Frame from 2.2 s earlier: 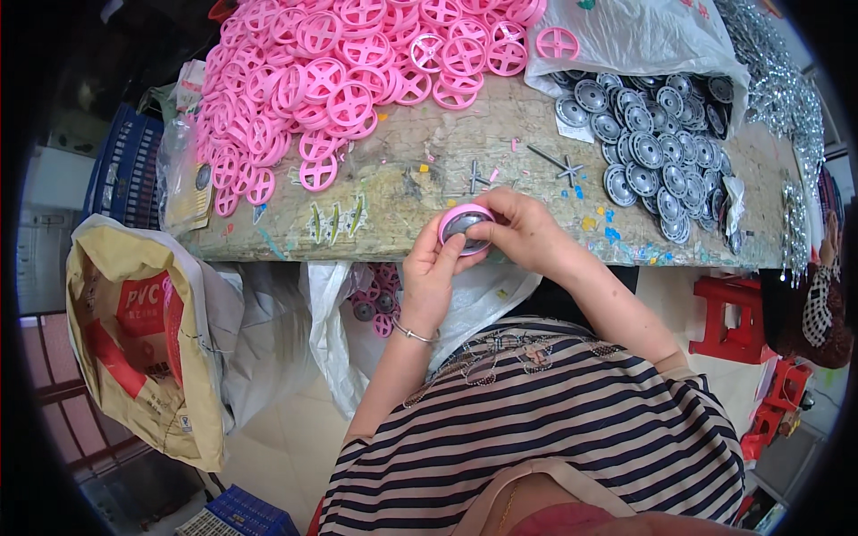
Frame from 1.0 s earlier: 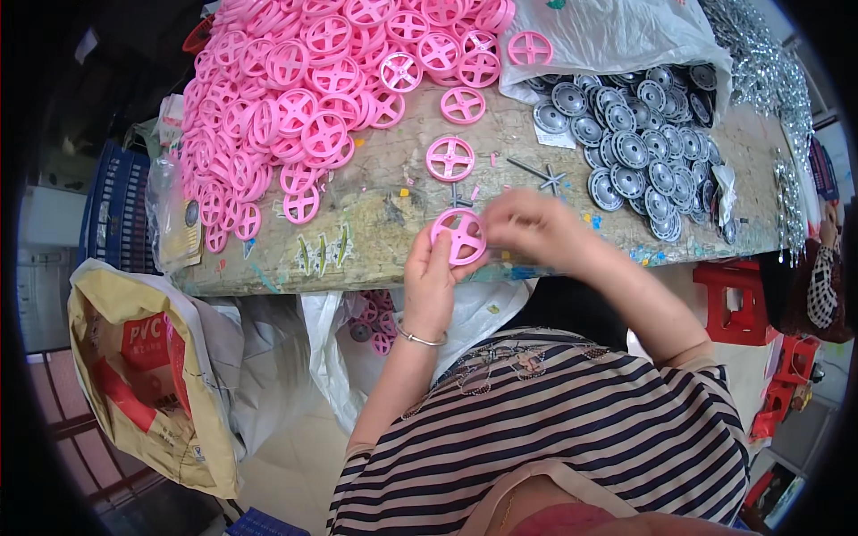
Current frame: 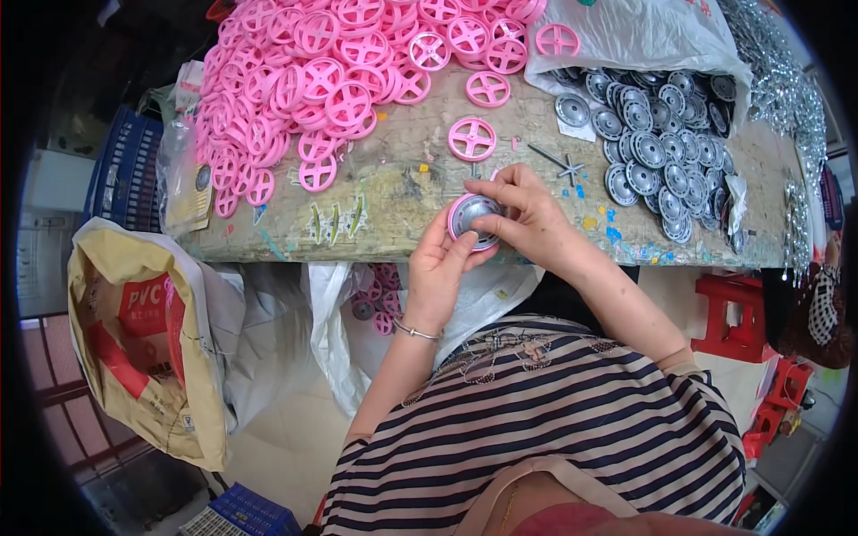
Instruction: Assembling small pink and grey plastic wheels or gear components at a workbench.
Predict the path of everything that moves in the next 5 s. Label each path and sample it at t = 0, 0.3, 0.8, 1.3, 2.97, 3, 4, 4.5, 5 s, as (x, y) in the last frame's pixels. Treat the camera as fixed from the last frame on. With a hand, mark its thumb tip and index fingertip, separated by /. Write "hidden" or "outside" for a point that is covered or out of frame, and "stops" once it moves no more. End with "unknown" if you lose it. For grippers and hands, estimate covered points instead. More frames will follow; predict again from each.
pink spoked wheel: (475, 222) (469, 240) (384, 315) hidden hidden hidden hidden hidden hidden
grey hub disc: (477, 221) (470, 241) (387, 316) hidden hidden hidden hidden hidden hidden
pink spoked wheel: (472, 138) (472, 138) (469, 138) (462, 226) (385, 308) (379, 308) hidden hidden hidden
grey hub disc: (572, 109) (572, 109) (572, 109) (572, 109) (388, 308) (388, 308) hidden hidden hidden
pink spoked wheel: (488, 88) (488, 88) (488, 88) (488, 88) (489, 88) (490, 87) (463, 211) stops
left hand: (470, 233)/(464, 200) (459, 247)/(460, 216) (373, 311)/(366, 296) (442, 220)/(449, 203) (378, 305)/(371, 291) (381, 305)/(374, 292) (450, 217)/(458, 202) stops
right hand: (484, 219)/(475, 182) (472, 242)/(468, 226) (466, 152)/(476, 120) (507, 173)/(504, 171) (492, 102)/(499, 92) (493, 99)/(501, 91) (560, 94)/(558, 67) (554, 135)/(558, 110) (534, 98)/(534, 97)

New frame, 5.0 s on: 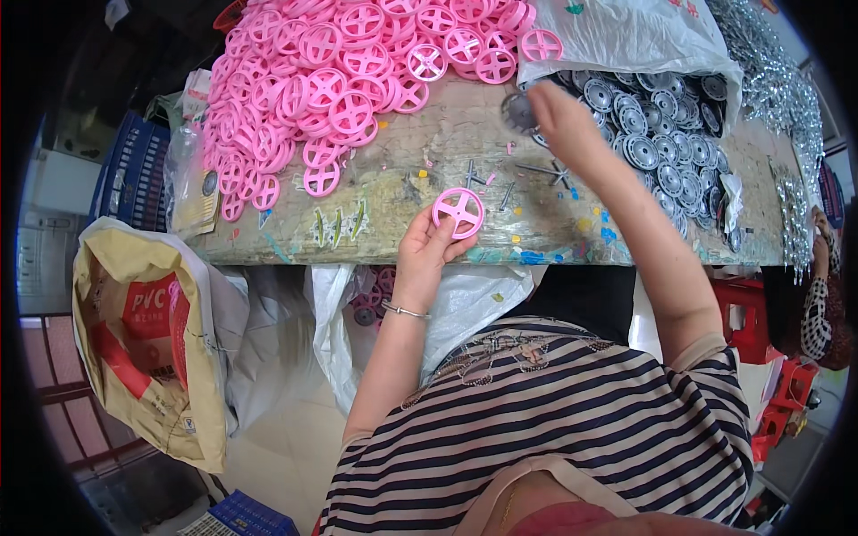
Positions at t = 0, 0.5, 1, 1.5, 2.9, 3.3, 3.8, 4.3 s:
pink spoked wheel: (459, 213) (457, 215) (394, 284) hidden hidden hidden hidden hidden
grey hub disc: (521, 111) (458, 218) (398, 285) hidden hidden hidden hidden hidden
pink spoked wheel: (409, 94) (409, 94) (409, 94) (421, 96) (466, 219) (426, 249) hidden hidden
grey hub disc: hidden hidden hidden hidden (469, 223) (429, 252) hidden hidden
pink spoked wheel: (496, 66) (496, 66) (496, 66) (496, 66) (496, 66) (496, 66) (502, 64) (455, 214)
left hand: (448, 219)/(452, 203) (446, 222)/(450, 200) (384, 279)/(385, 263) (399, 289)/(399, 272) (461, 228)/(460, 202) (437, 266)/(416, 234) (400, 304)/(396, 286) (441, 213)/(449, 198)
right hand: (528, 103)/(528, 103) (462, 215)/(462, 199) (443, 186)/(446, 181) (430, 99)/(439, 103) (473, 219)/(471, 206) (460, 207)/(460, 195) (492, 80)/(503, 43) (521, 123)/(526, 92)

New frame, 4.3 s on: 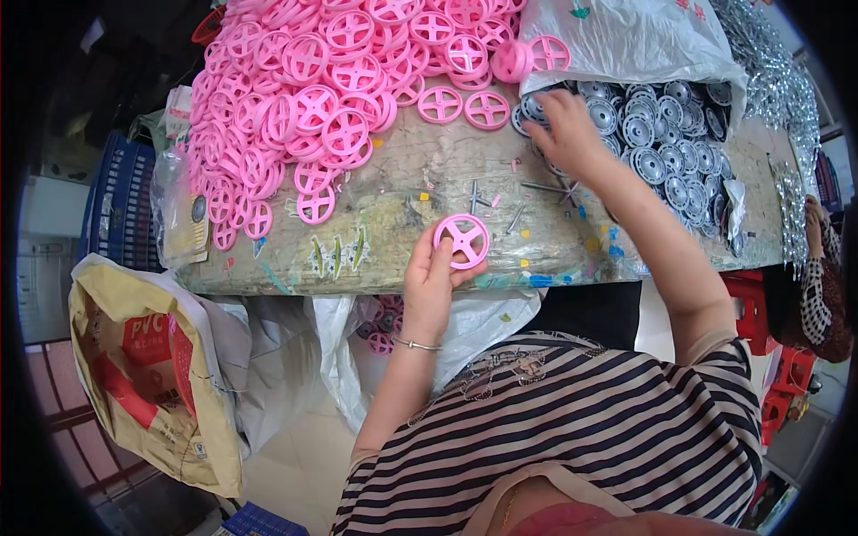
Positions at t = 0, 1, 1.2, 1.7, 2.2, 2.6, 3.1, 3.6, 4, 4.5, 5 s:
pink spoked wheel: (461, 241) (462, 253) (399, 306) hidden hidden hidden hidden hidden hidden hidden hidden
grey hub disc: (539, 107) (462, 258) (401, 307) hidden hidden hidden hidden hidden hidden hidden hidden
pink spoked wheel: (511, 62) (511, 62) (511, 62) (463, 162) (456, 235) (464, 236) (455, 267) hidden hidden hidden hidden
grey hub disc: hidden (520, 131) (520, 131) (520, 131) (528, 127) (468, 237) (455, 269) hidden hidden hidden hidden
pink spoked wheel: (487, 110) (487, 110) (487, 110) (487, 110) (487, 110) (487, 110) (487, 110) (476, 131) (467, 264) (462, 260) (475, 271)
grey hub disc: hidden (560, 164) (560, 164) (560, 164) (560, 164) (560, 164) (560, 164) (560, 164) (560, 164) (532, 169) (474, 264)
left hand: (446, 239)/(452, 220) (451, 258)/(451, 230) (383, 303)/(385, 283) (397, 282)/(401, 263) (436, 238)/(446, 225) (456, 245)/(452, 219) (463, 279)/(450, 245) (395, 333)/(388, 315) (449, 247)/(459, 234) (450, 252)/(454, 231) (464, 264)/(461, 231)
right hand: (524, 137)/(529, 104) (467, 255)/(461, 241) (465, 181)/(471, 146) (477, 150)/(472, 150) (522, 127)/(526, 110) (474, 228)/(469, 199) (462, 263)/(465, 250) (469, 136)/(479, 116) (514, 213)/(512, 193) (530, 181)/(526, 147) (473, 257)/(474, 235)

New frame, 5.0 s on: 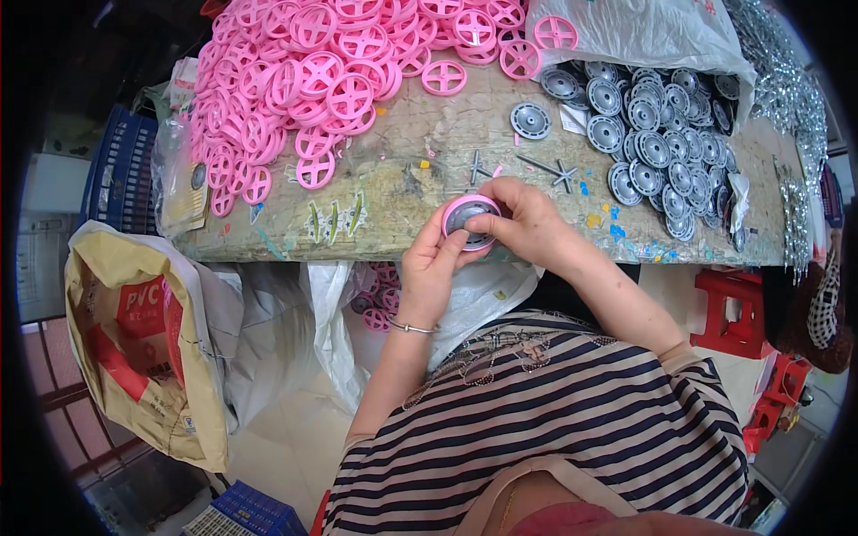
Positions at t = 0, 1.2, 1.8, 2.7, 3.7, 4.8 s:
pink spoked wheel: (444, 78) (459, 215) (459, 211) (466, 220) hidden hidden
grey hub disc: (530, 121) (527, 117) (463, 211) (466, 223) hidden hidden
pink spoked wheel: (520, 59) (520, 59) (520, 59) (520, 59) (472, 204) (462, 196)
left hand: (462, 232)/(461, 199) (448, 214)/(452, 200) (454, 218)/(454, 193) (456, 229)/(457, 202) (458, 203)/(451, 179) (454, 207)/(457, 185)
right hand: (472, 226)/(474, 205) (515, 134)/(519, 117) (476, 207)/(464, 177) (464, 215)/(466, 206) (488, 172)/(482, 171) (476, 208)/(469, 163)

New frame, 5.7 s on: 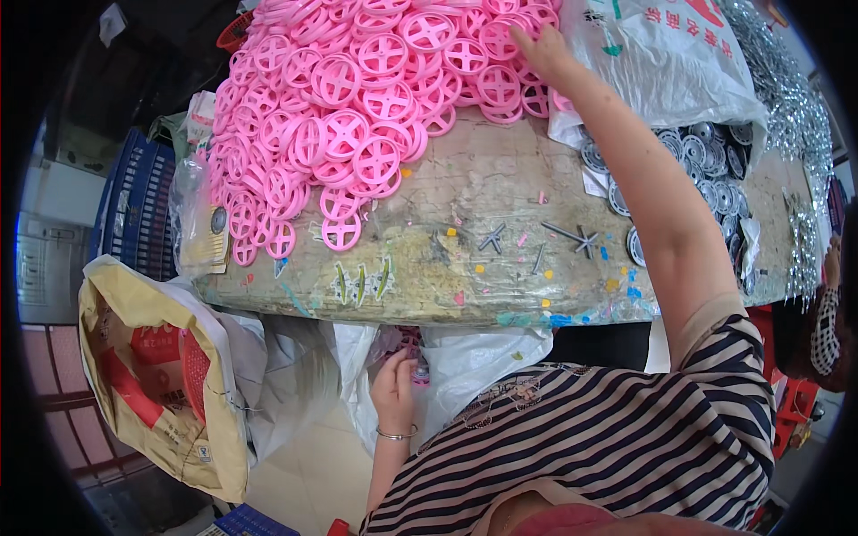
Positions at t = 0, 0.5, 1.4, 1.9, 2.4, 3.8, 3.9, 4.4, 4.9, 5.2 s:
pink spoked wheel: hidden hidden (470, 187) (460, 222) (509, 284) (501, 285) (503, 284) (501, 284) (504, 283) (512, 285)
grey hub disc: hidden hidden hidden hidden hidden hidden hidden hidden (616, 166) (517, 285)
grey hub disc: hidden hidden hidden (613, 155) (601, 181) (594, 156) (603, 169) (600, 178) (578, 192) (578, 192)
left hand: (406, 364)/(402, 353) (437, 301)/(427, 281) (483, 207)/(465, 171) (452, 220)/(455, 211) (497, 282)/(506, 272) (490, 285)/(499, 273) (491, 285)/(499, 273) (491, 286)/(499, 273) (491, 285)/(498, 271) (501, 293)/(503, 269)
right hand: (507, 38)/(528, 26) (496, 42)/(519, 21) (519, 150)/(535, 124) (618, 160)/(629, 139) (624, 162)/(624, 149) (600, 173)/(603, 153) (600, 164)/(604, 141) (593, 193)/(598, 153) (610, 178)/(613, 159) (535, 283)/(524, 250)

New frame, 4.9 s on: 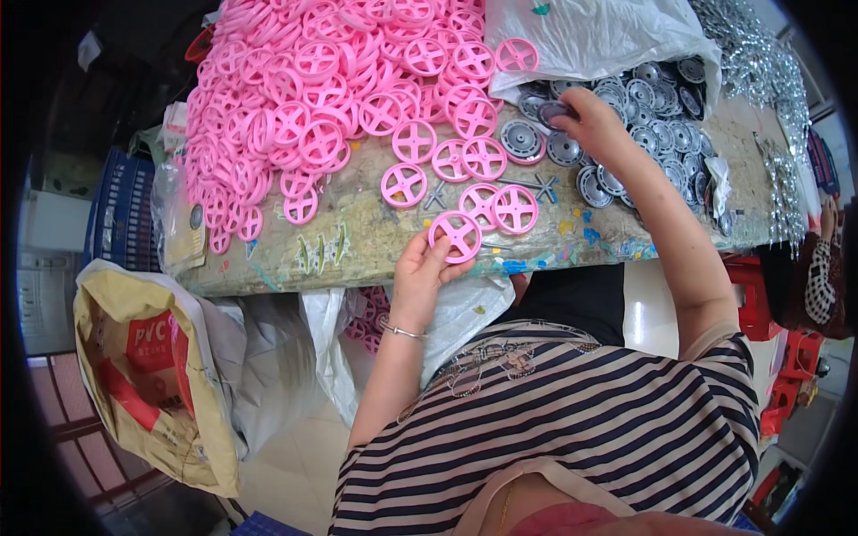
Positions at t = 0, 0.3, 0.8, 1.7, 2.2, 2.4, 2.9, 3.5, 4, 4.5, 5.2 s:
pink spoked wheel: (454, 237) (457, 234) (458, 274) hidden hidden hidden hidden hidden hidden hidden hidden
grey hub disc: (556, 114) (462, 233) (458, 277) hidden hidden hidden hidden hidden hidden hidden hidden
pink spoked wheel: (513, 209) (513, 209) (513, 209) (451, 236) (453, 233) (461, 237) (460, 262) hidden hidden hidden hidden
grey hub disc: (520, 139) (520, 139) (520, 139) (513, 143) (494, 157) (465, 238) (460, 264) hidden hidden hidden hidden
pink spoked wheel: (481, 206) (481, 206) (481, 206) (481, 206) (481, 206) (481, 206) (481, 206) (450, 244) (465, 229) (468, 231) (394, 314)
grey hub disc: hidden (560, 151) (560, 151) (560, 151) (560, 151) (560, 151) (560, 151) (560, 151) (564, 147) (471, 231) (396, 315)
left hand: (441, 239)/(449, 226) (447, 243)/(449, 220) (443, 282)/(443, 259) (440, 243)/(446, 223) (441, 238)/(447, 221) (455, 245)/(453, 217) (448, 269)/(444, 244) (413, 286)/(411, 262) (447, 232)/(458, 216) (462, 239)/(462, 215) (379, 307)/(382, 292)
right hand: (552, 126)/(553, 109) (479, 228)/(463, 197) (467, 279)/(464, 258) (498, 182)/(505, 135) (502, 162)/(493, 145) (475, 238)/(462, 202) (468, 264)/(462, 245) (467, 260)/(472, 248) (567, 150)/(574, 127) (482, 230)/(476, 200) (482, 181)/(485, 152)

